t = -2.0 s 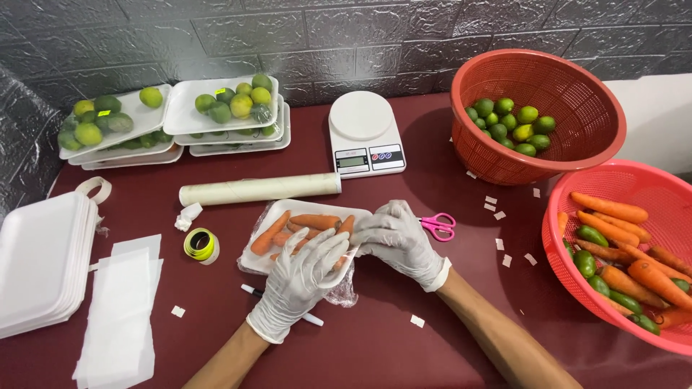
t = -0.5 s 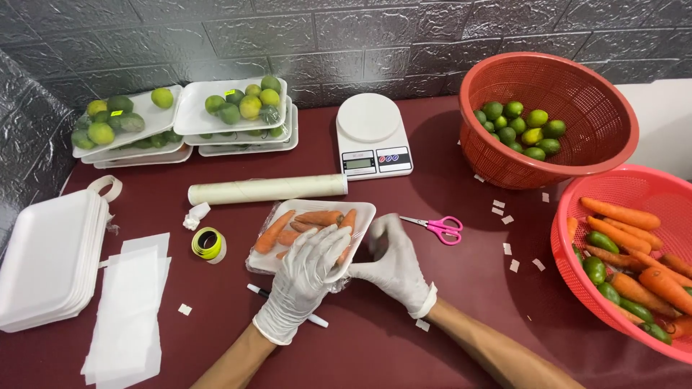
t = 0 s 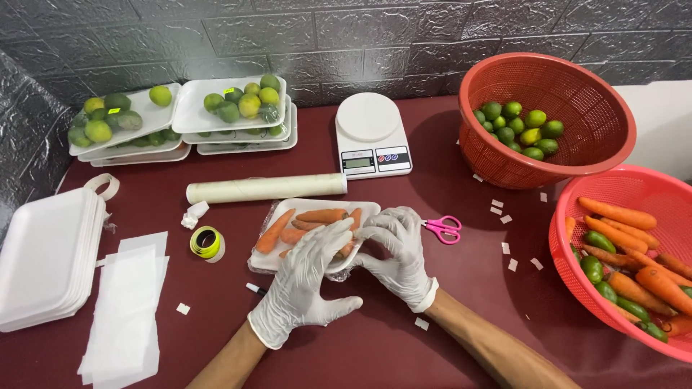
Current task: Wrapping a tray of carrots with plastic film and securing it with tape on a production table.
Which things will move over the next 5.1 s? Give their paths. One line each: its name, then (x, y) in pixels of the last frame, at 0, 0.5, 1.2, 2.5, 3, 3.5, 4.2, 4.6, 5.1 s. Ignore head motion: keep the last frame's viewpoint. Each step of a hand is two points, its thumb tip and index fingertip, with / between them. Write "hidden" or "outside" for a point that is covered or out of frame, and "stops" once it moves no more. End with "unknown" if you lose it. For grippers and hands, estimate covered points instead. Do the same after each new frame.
white foam tray of carrots in plastic film: (315, 238) (313, 238) (312, 237) (313, 232) (303, 228) (307, 247) (310, 255) (335, 258) (335, 259)
left hand: (365, 297)/(350, 235) (344, 268)/(356, 238) (349, 272)/(360, 242) (328, 249)/(318, 224) (304, 242)/(294, 213) (321, 276)/(298, 210) (290, 239)/(285, 201) (279, 266)/(281, 207) (286, 233)/(289, 235)
right hand: (344, 254)/(358, 236) (347, 258)/(360, 246) (346, 262)/(357, 248) (325, 269)/(326, 233) (301, 246)/(299, 226) (321, 279)/(320, 272) (320, 297)/(315, 295) (384, 287)/(387, 288) (364, 296)/(369, 238)

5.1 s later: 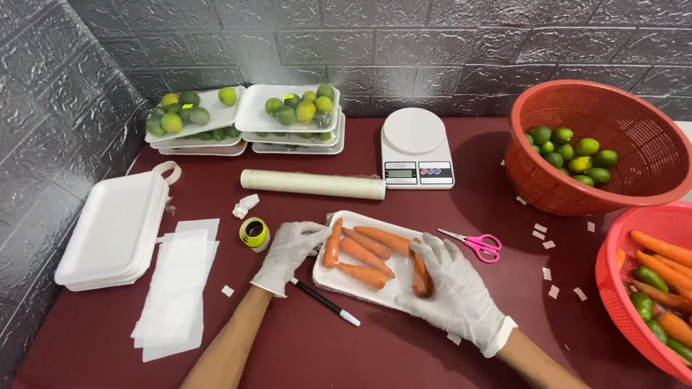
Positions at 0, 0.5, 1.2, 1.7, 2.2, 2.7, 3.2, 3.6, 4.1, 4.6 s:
white foam tray of carrots in plastic film: (375, 261) (378, 248) (389, 255) (395, 243) (402, 243) (403, 243) (404, 244) (404, 244) (407, 242) (414, 238)
left hand: (331, 232)/(333, 234) (325, 227)/(327, 229) (350, 247)/(354, 250) (376, 268)/(369, 223) (410, 246)/(407, 246) (413, 256)/(414, 257) (413, 254)/(414, 257) (417, 252)/(400, 251) (410, 247)/(399, 246) (408, 247)/(400, 252)
right hand: (402, 302)/(411, 245) (405, 295)/(406, 219) (378, 264)/(384, 247) (399, 260)/(399, 226) (397, 281)/(408, 225) (422, 267)/(423, 257) (426, 258)/(425, 256) (436, 268)/(431, 250) (437, 258)/(435, 248) (442, 246)/(442, 234)

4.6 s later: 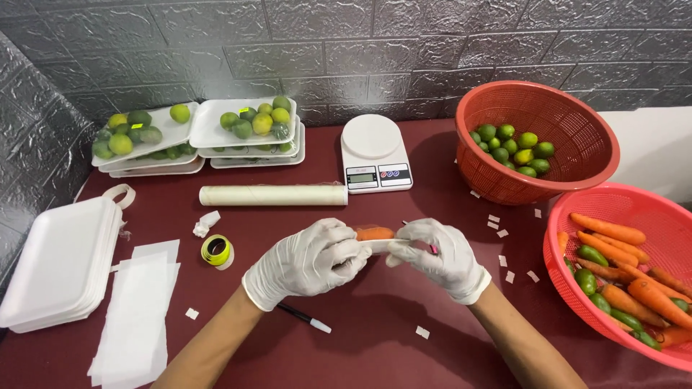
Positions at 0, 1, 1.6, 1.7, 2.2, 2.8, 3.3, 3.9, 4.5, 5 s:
white foam tray of carrots in plastic film: (370, 242) (366, 243) (359, 234) (358, 235) (363, 228) (353, 228) (350, 232) (357, 228) (357, 228) (344, 230)
left hand: (364, 252)/(356, 257) (350, 254)/(352, 233) (341, 252)/(339, 247) (334, 252)/(344, 248) (342, 245)/(347, 224) (330, 245)/(346, 231) (329, 233)/(325, 223) (326, 242)/(331, 227) (324, 259)/(342, 247) (328, 221)/(332, 214)
right hand: (398, 247)/(396, 235) (369, 254)/(372, 239) (367, 238)/(367, 227) (364, 241)/(364, 231) (368, 235)/(371, 218) (349, 234)/(351, 225) (349, 235)/(352, 232) (352, 231)/(353, 223) (339, 225)/(347, 222) (338, 226)/(344, 229)

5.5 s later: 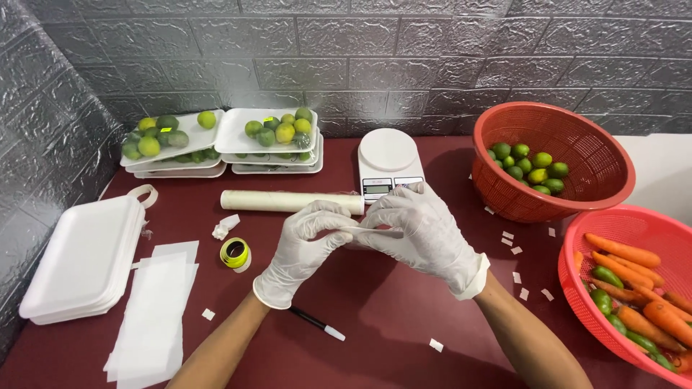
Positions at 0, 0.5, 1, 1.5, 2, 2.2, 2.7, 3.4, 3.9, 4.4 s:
white foam tray of carrots in plastic film: (364, 236) (376, 236) (386, 237) (387, 236) (388, 230) (390, 228) (388, 231) (388, 229) (385, 232) (368, 234)
left hand: (356, 236)/(355, 227) (353, 228)/(350, 225) (385, 236)/(380, 224) (394, 235)/(385, 230) (419, 234)/(415, 202) (416, 223)/(413, 216) (418, 225)/(416, 220) (421, 216)/(409, 222) (414, 236)/(416, 224) (357, 242)/(364, 229)
right hand: (366, 232)/(370, 236) (386, 236)/(389, 224) (396, 238)/(400, 228) (422, 240)/(434, 220) (429, 225)/(436, 228) (437, 227)/(438, 230) (418, 243)/(424, 237) (442, 220)/(433, 208) (416, 234)/(420, 226) (407, 220)/(399, 197)

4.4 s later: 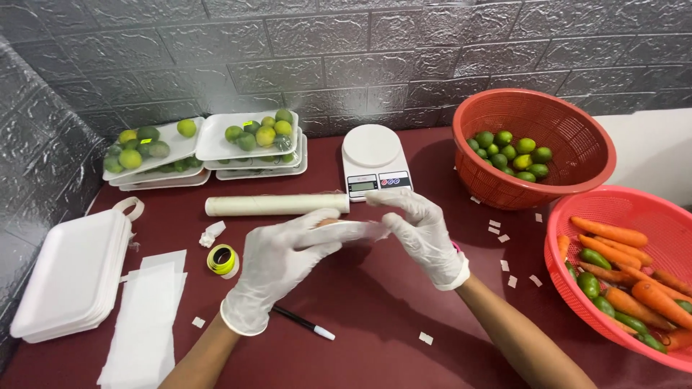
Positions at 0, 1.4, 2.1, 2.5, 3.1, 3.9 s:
white foam tray of carrots in plastic film: (342, 232) (314, 261) (346, 255) stops
left hand: (333, 241)/(338, 227) (304, 253)/(306, 244) (340, 252)/(337, 241) stops
right hand: (379, 216)/(371, 193) (339, 252)/(338, 246) (370, 246)/(367, 239) (378, 252)/(376, 239) (388, 242)/(381, 234) (386, 258)/(390, 247)

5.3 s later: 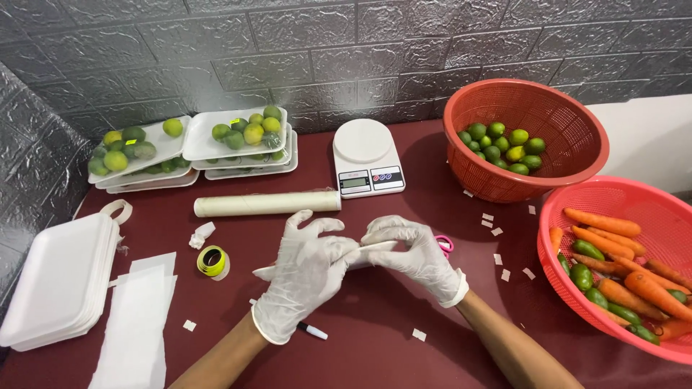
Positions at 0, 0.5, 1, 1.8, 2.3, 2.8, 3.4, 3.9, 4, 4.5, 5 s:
white foam tray of carrots in plastic film: (330, 259) (339, 260) (338, 259) (335, 254) (352, 245) (352, 254) (340, 257) (355, 260) (353, 263) (349, 274) (351, 266)
left hand: (359, 256)/(356, 257) (340, 265)/(346, 243) (330, 261)/(334, 249) (327, 268)/(336, 243) (327, 264)/(325, 249) (326, 265)/(325, 246) (330, 283)/(346, 280) (292, 241)/(298, 206) (290, 234)/(302, 213) (288, 237)/(299, 214) (293, 238)/(325, 237)
right hand: (365, 257)/(366, 245) (372, 258)/(367, 248) (366, 266)/(361, 240) (372, 261)/(371, 215) (397, 243)/(388, 223) (387, 269)/(384, 235) (402, 220)/(344, 220) (412, 229)/(382, 238) (402, 225)/(359, 234) (391, 233)/(341, 243) (389, 219)/(344, 233)

